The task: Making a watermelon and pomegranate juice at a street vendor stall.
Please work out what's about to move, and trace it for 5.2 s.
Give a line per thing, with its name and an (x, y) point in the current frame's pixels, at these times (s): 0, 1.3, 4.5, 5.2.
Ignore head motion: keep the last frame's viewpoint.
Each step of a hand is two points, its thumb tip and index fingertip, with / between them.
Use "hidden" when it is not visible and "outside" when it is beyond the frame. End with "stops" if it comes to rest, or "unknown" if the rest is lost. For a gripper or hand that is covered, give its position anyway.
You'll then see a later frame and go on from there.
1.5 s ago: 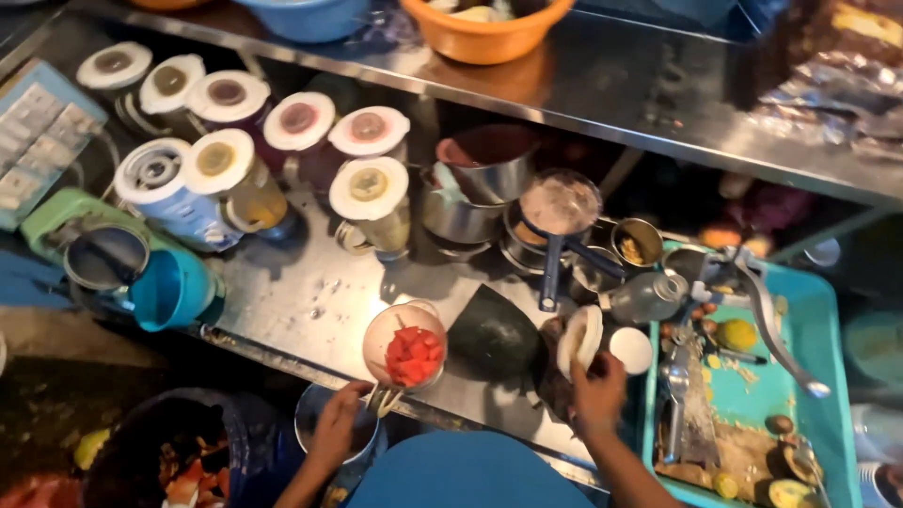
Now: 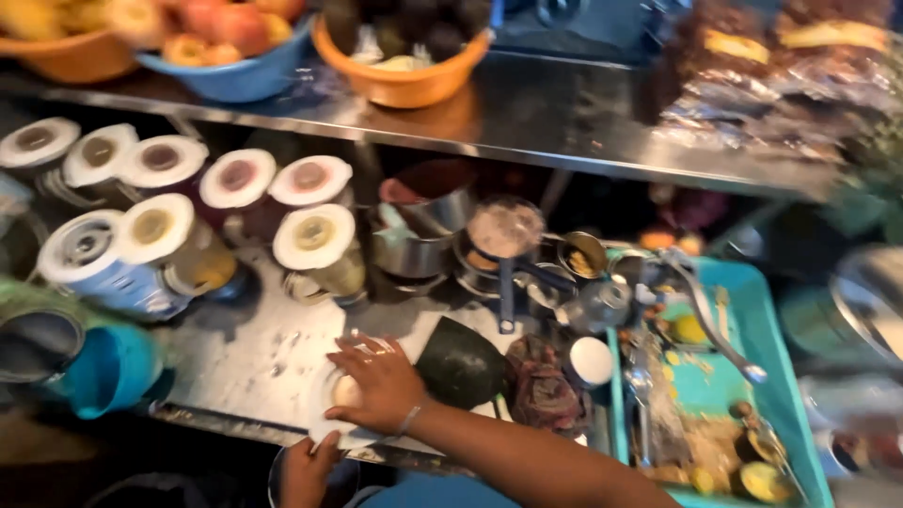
blender jar with watermelon: (343, 412) outside hidden hidden
white blender lid with amber cap: (346, 395) outside hidden hidden
cut watermelon half: (460, 364) (460, 364) (460, 364) (435, 374)
green-handled knife: (501, 406) hidden (516, 439) (536, 431)
lidded blender jar with green residue: (323, 253) (235, 253) hidden hidden
left hand: (334, 434)/(338, 438) outside unknown
right hand: (329, 425)/(332, 362) (291, 297)/(301, 303) (496, 439)/(493, 438) (469, 389)/(484, 365)

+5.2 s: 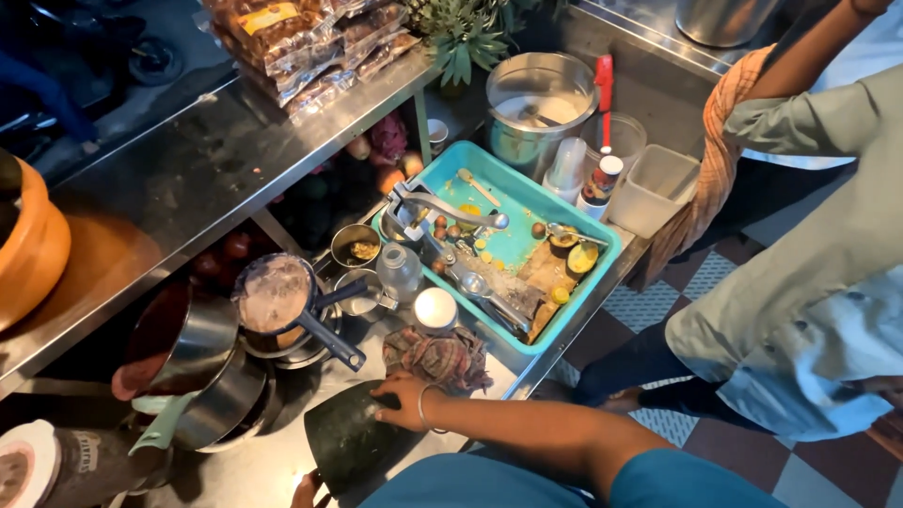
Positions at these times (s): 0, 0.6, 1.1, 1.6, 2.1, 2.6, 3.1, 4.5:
cut watermelon half: (356, 437) (362, 434) (347, 447) (359, 431) (336, 437) (327, 430) (325, 444) (308, 445)
green-handled knife: (408, 413) (403, 398) (403, 398) (404, 403) (404, 406) (391, 391) stops
metal spoon: (571, 233) (571, 233) (571, 233) (571, 233) (571, 233) (564, 228) (557, 240) (347, 427)
left hand: (300, 459)/(315, 452) (320, 413)/(326, 398) unknown
right hand: (379, 420)/(372, 391) (432, 411)/(426, 384) (409, 432)/(396, 400) (384, 435)/(376, 397) (436, 432)/(428, 429) (576, 233)/(584, 218) (552, 267)/(553, 255) (339, 420)/(340, 423)

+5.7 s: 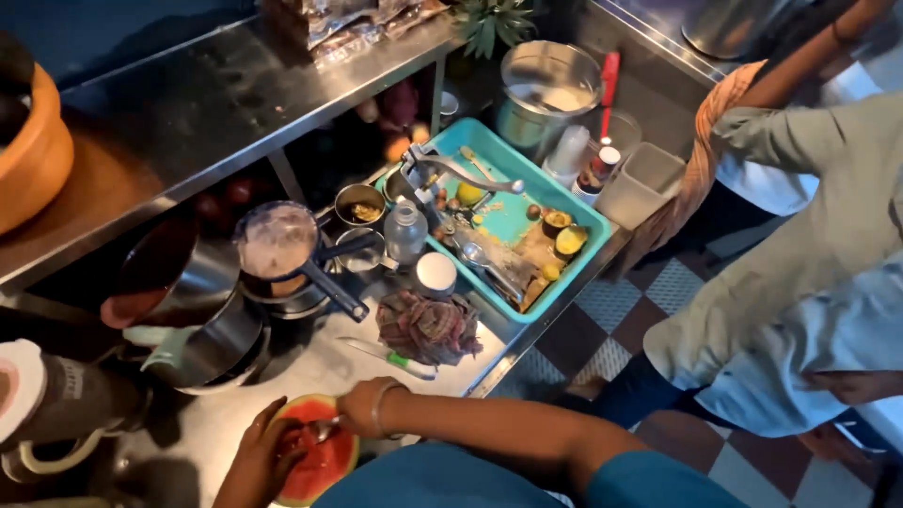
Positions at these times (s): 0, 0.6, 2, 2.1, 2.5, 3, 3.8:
cut watermelon half: (313, 449) (311, 446) (313, 460) (309, 461) (312, 461) (353, 423) (366, 419)
metal spoon: (323, 428) (337, 397) (332, 413) (325, 417) (307, 411) (363, 362) hidden
scooped watermelon chunk: hidden (289, 443) (268, 458) (274, 458) (300, 448) (326, 419) hidden
left hand: (300, 454)/(299, 426) (303, 450)/(289, 433) (279, 459)/(277, 439) (283, 458)/(274, 441) (297, 454)/(287, 437) (352, 459)/(337, 413) (363, 470)/(334, 419)
right hand: (341, 427)/(341, 420) (343, 440)/(357, 419) (338, 441)/(357, 428) (332, 439)/(358, 429) (321, 460)/(318, 437) (341, 432)/(333, 405) (609, 442)/(580, 458)

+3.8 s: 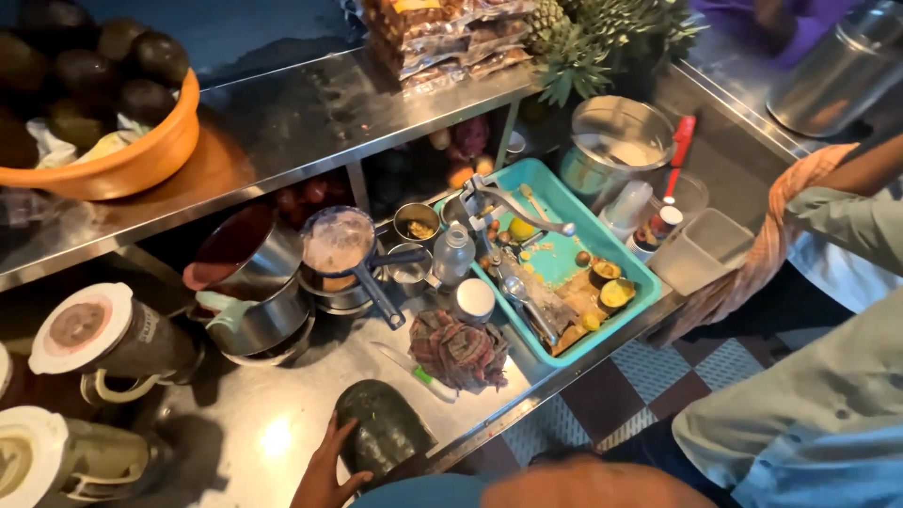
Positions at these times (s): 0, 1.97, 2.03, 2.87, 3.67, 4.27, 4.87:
cut watermelon half: (384, 428) (374, 363) stops
handheld metal lemon squeezer: (523, 299) (523, 299) (523, 299) (513, 288) (571, 287) (656, 232) hidden
left hand: (372, 478)/(355, 421) (394, 473)/(362, 444) (379, 470)/(351, 441) (387, 487)/(367, 462) (474, 380)/(465, 357) (438, 428)/(433, 416) outside
right hand: (623, 486)/(592, 497) (588, 248)/(641, 179) (559, 269)/(606, 202) (513, 314)/(528, 298) (594, 328)/(594, 324) (664, 229)/(642, 227) (478, 385)/(471, 400)

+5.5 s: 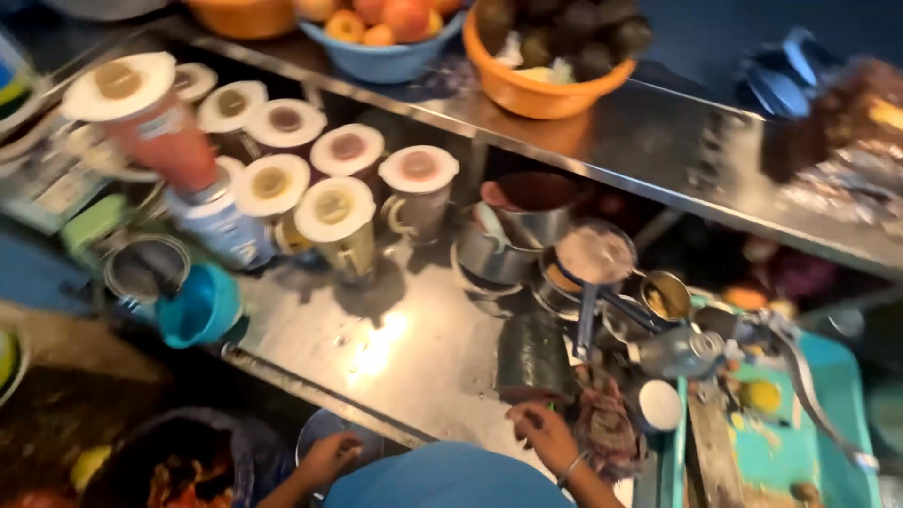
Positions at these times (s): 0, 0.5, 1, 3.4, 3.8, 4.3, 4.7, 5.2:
cut watermelon half: (535, 358) (529, 355) (517, 346) hidden hidden hidden hidden hidden
mint-green strainer: (490, 224) (490, 224) (490, 224) (490, 224) (476, 282) (472, 268) (465, 222) (500, 213)
steel pot with red juice residue: (533, 207) (533, 207) (533, 207) (533, 207) (516, 231) (527, 226) (570, 286) (514, 250)
left hand: (367, 451)/(367, 437) (482, 367)/(482, 362) (493, 340)/(487, 331) (474, 265)/(471, 251) (479, 299)/(480, 288) (469, 290)/(476, 278) (415, 285)/(426, 268) (468, 286)/(475, 264)
right hand: (522, 419)/(515, 418) (554, 369)/(566, 369) (534, 362)/(547, 371) unknown

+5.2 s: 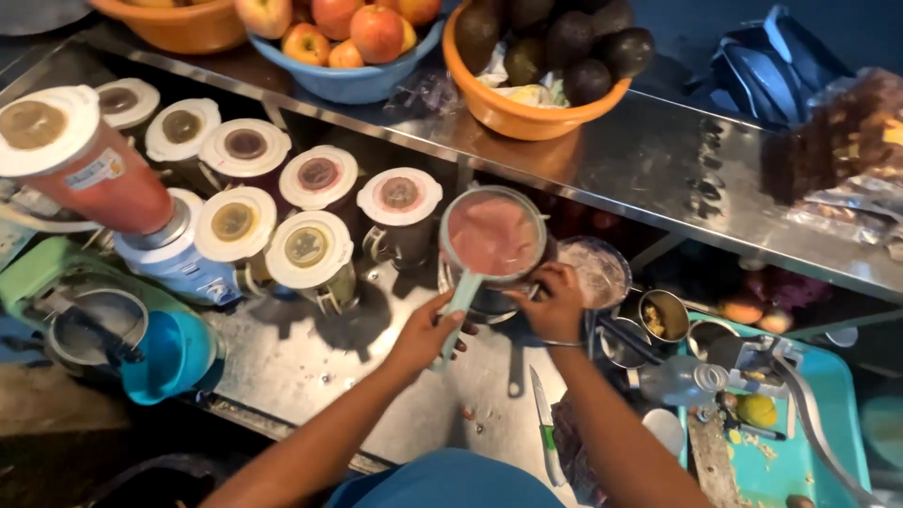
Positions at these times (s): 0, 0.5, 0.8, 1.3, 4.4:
blender jar with watermelon: (102, 183) (102, 183) (102, 183) (102, 183) (294, 405)
white blender lid with amber cap: (38, 127) hidden hidden hidden (314, 312)
dark blue strainer with pulp: (593, 272) (588, 276) (642, 296) (711, 310) (580, 338)
small black-handled strainer: (558, 303) (558, 303) (563, 300) (573, 352) (526, 481)
small steel pot: (553, 320) (553, 320) (564, 318) (571, 361) outside
left hand: (458, 322)/(464, 293) (472, 341)/(493, 346) (556, 315)/(551, 322) (537, 352)/(530, 331) (274, 371)/(268, 365)
right hand: (509, 295)/(534, 278) (567, 362)/(599, 346) (614, 412)/(621, 409) (716, 446)/(709, 443) (395, 497)/(418, 419)

